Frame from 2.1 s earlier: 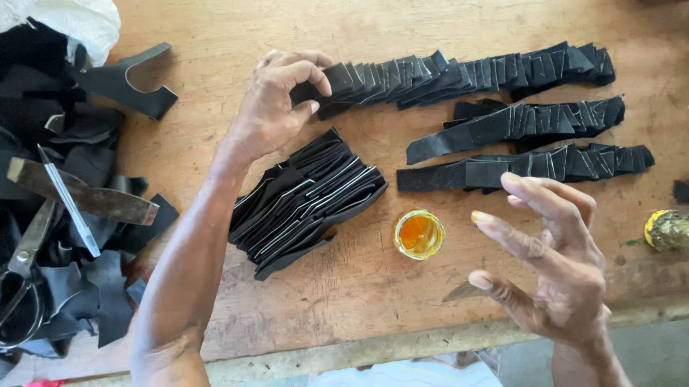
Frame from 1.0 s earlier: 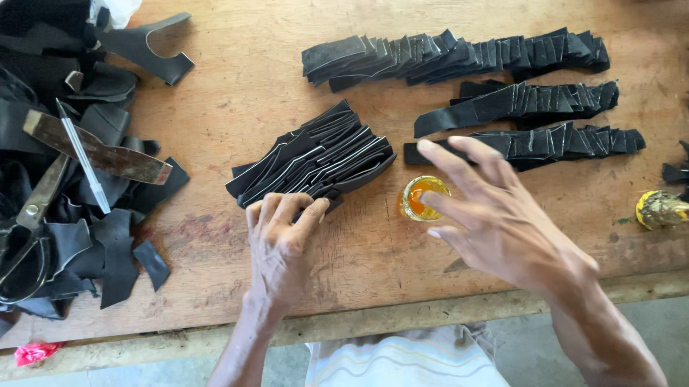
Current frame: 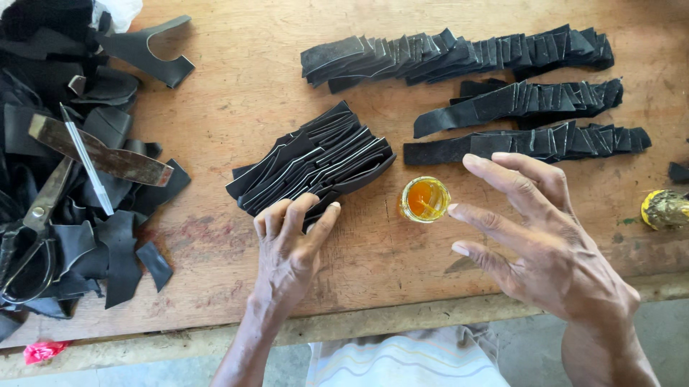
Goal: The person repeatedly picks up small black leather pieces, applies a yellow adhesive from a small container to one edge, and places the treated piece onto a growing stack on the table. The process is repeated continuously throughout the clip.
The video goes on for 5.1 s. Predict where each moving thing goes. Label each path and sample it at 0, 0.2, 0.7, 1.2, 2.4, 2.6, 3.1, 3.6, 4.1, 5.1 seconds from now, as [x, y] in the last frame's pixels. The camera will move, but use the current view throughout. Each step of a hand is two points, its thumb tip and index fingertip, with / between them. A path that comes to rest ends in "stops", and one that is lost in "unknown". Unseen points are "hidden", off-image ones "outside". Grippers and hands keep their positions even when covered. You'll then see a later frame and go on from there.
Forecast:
black leather strip: hidden hidden [300, 216] [268, 226] [355, 225] [351, 217] [354, 219] [293, 87] [331, 64] [323, 54]
left hand: [307, 233]/[334, 206] [309, 226]/[326, 200] [310, 228]/[330, 211] [285, 221]/[288, 212] [362, 218]/[355, 205] [354, 206]/[345, 195] [360, 212]/[355, 199] [316, 102]/[299, 91] [342, 80]/[340, 60] [367, 177]/[367, 163]
right hand: [457, 259]/[453, 221] [458, 257]/[452, 218] [455, 256]/[449, 219] [477, 239]/[498, 187] [385, 282]/[380, 211] [389, 300]/[385, 241] [383, 289]/[373, 213] [442, 282]/[440, 224] [481, 255]/[491, 203] [435, 238]/[428, 201]

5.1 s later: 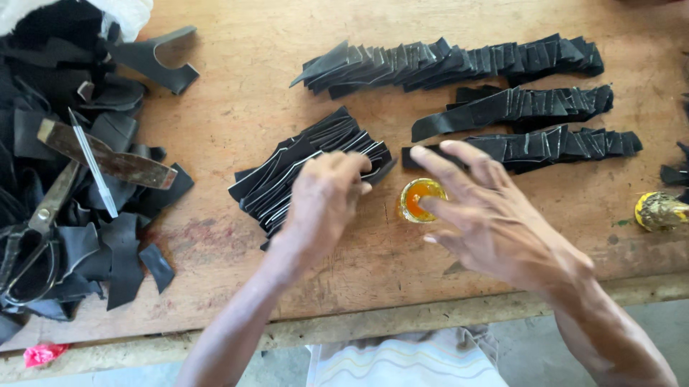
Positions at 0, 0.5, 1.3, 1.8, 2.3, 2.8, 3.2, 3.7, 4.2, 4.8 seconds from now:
small jar of yellow adhesive: [422, 201] [422, 201] [422, 201] [422, 201] [422, 201] [422, 201] [422, 201] [424, 217] [460, 222] [458, 211]
black leather strip: hidden [284, 137] [343, 180] [346, 180] [293, 154] [278, 80] [309, 67] [310, 78] [309, 76] [311, 62]
left hand: [365, 181]/[365, 168] [304, 160]/[279, 132] [359, 190]/[352, 160] [358, 187]/[357, 164] [278, 145]/[293, 147] [258, 83]/[272, 74] [307, 86]/[310, 64] [309, 94]/[313, 82] [314, 96]/[317, 83] [306, 92]/[300, 66]
right hand: [432, 242]/[424, 205] [453, 238]/[460, 208] [391, 266]/[393, 200] [384, 275]/[397, 199] [406, 281]/[408, 228] [428, 254]/[441, 196] [441, 239]/[468, 168] [409, 260]/[443, 159] [440, 248]/[489, 162] [425, 301]/[478, 203]

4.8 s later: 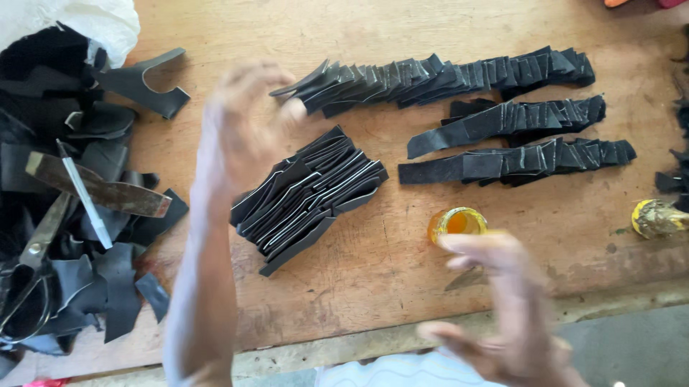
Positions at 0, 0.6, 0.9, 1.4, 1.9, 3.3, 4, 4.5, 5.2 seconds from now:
bunch of black leather strips: [309, 198] [312, 191] [310, 218] [310, 243] [303, 241] stops
black leather strip: hidden hidden hidden hidden hidden [311, 300] [302, 298] [312, 300] [328, 304]
short black leather piece: hidden hidden hidden hidden hidden [353, 275] [342, 280] [362, 260] [362, 260]
left hand: [296, 111]/[290, 85] [357, 190]/[333, 134] [354, 212]/[326, 158] [358, 250]/[320, 192] [316, 284]/[306, 276] [310, 307]/[325, 286] [319, 294]/[323, 284] [352, 264]/[348, 271] [345, 318]/[338, 290]
right hand: [425, 322]/[473, 222] [374, 191]/[371, 138] [367, 211]/[363, 161] [361, 247]/[366, 191] [388, 262]/[400, 218] [356, 267]/[346, 217] [345, 270]/[329, 222] [471, 262]/[478, 206] [475, 284]/[474, 223]

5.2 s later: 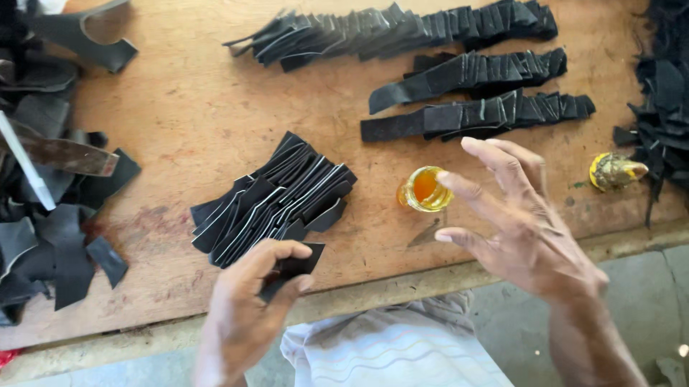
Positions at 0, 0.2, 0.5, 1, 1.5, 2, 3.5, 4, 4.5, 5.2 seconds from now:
black leather strip: [293, 266] [311, 246] [353, 217] [373, 200] [398, 199] [388, 188] [426, 78] [421, 79] [398, 90] [398, 90]
short black leather piece: [326, 217] [326, 217] [326, 217] [326, 217] [326, 217] [326, 217] [326, 217] [326, 217] [326, 217] [340, 216]
left hand: [311, 278]/[303, 251] [318, 261]/[312, 218] [356, 227]/[359, 209] [382, 203]/[385, 198] [404, 204]/[410, 196] [395, 192]/[401, 186] [423, 102]/[432, 76] [423, 100]/[428, 85] [313, 197]/[320, 182] [344, 231]/[337, 220]
right hand: [440, 241]/[437, 179] [448, 239]/[443, 192] [427, 231]/[421, 191] [462, 241]/[479, 202] [425, 266]/[437, 195] [432, 264]/[436, 220] [499, 228]/[513, 190] [487, 221]/[502, 180] [453, 255]/[457, 203] [439, 230]/[436, 187]

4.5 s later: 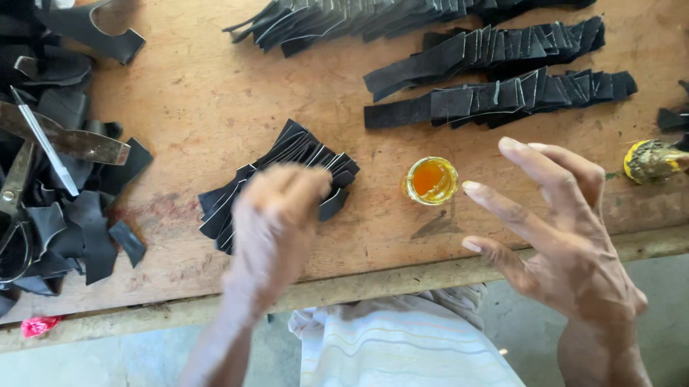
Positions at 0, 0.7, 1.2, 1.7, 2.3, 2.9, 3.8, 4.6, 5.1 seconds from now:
short black leather piece: [333, 204] [346, 205] [369, 195] [383, 198] [372, 186] [388, 94] [386, 75] stops
left hand: [317, 186]/[323, 171] [350, 220]/[344, 209] [373, 199]/[365, 182] [381, 199]/[378, 180] [372, 188]/[367, 166] [384, 123]/[383, 108] [366, 84]/[371, 70] [308, 234]/[296, 205] [303, 234]/[300, 217]
right hand: [464, 249]/[469, 195] [450, 222]/[448, 176] [514, 162]/[469, 137] [410, 261]/[404, 190] [412, 266]/[406, 210] [460, 245]/[467, 204] [490, 240]/[513, 197] [460, 231]/[456, 180] [444, 212]/[439, 173]

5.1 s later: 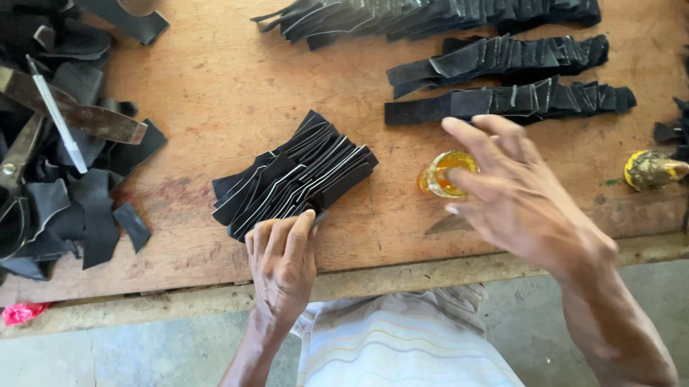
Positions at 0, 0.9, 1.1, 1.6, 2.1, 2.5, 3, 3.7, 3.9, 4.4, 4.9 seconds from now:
black leather strip: [307, 217] [355, 206] [366, 208] [369, 201] [366, 190] [420, 76] [448, 67] [431, 62] stops
black leather strip: hidden hidden hidden hidden hidden hidden hidden hidden [358, 161] [359, 175] [382, 191]
left hand: [312, 230]/[312, 212] [362, 198]/[369, 187] [372, 201]/[379, 188] [374, 193]/[382, 180] [366, 169]/[362, 157] [419, 109]/[409, 89] [450, 99]/[448, 76] [337, 187]/[364, 154] [344, 191]/[365, 171] [343, 166]/[331, 150] [383, 189]/[384, 169]
right hand: [452, 214]/[449, 176] [401, 282]/[411, 201] [391, 278]/[399, 186] [388, 265]/[399, 188] [396, 275]/[398, 218] [458, 265]/[467, 213] [505, 238]/[540, 184] [452, 255]/[474, 201] [450, 252]/[472, 200] [472, 273]/[471, 197] [412, 260]/[433, 188]

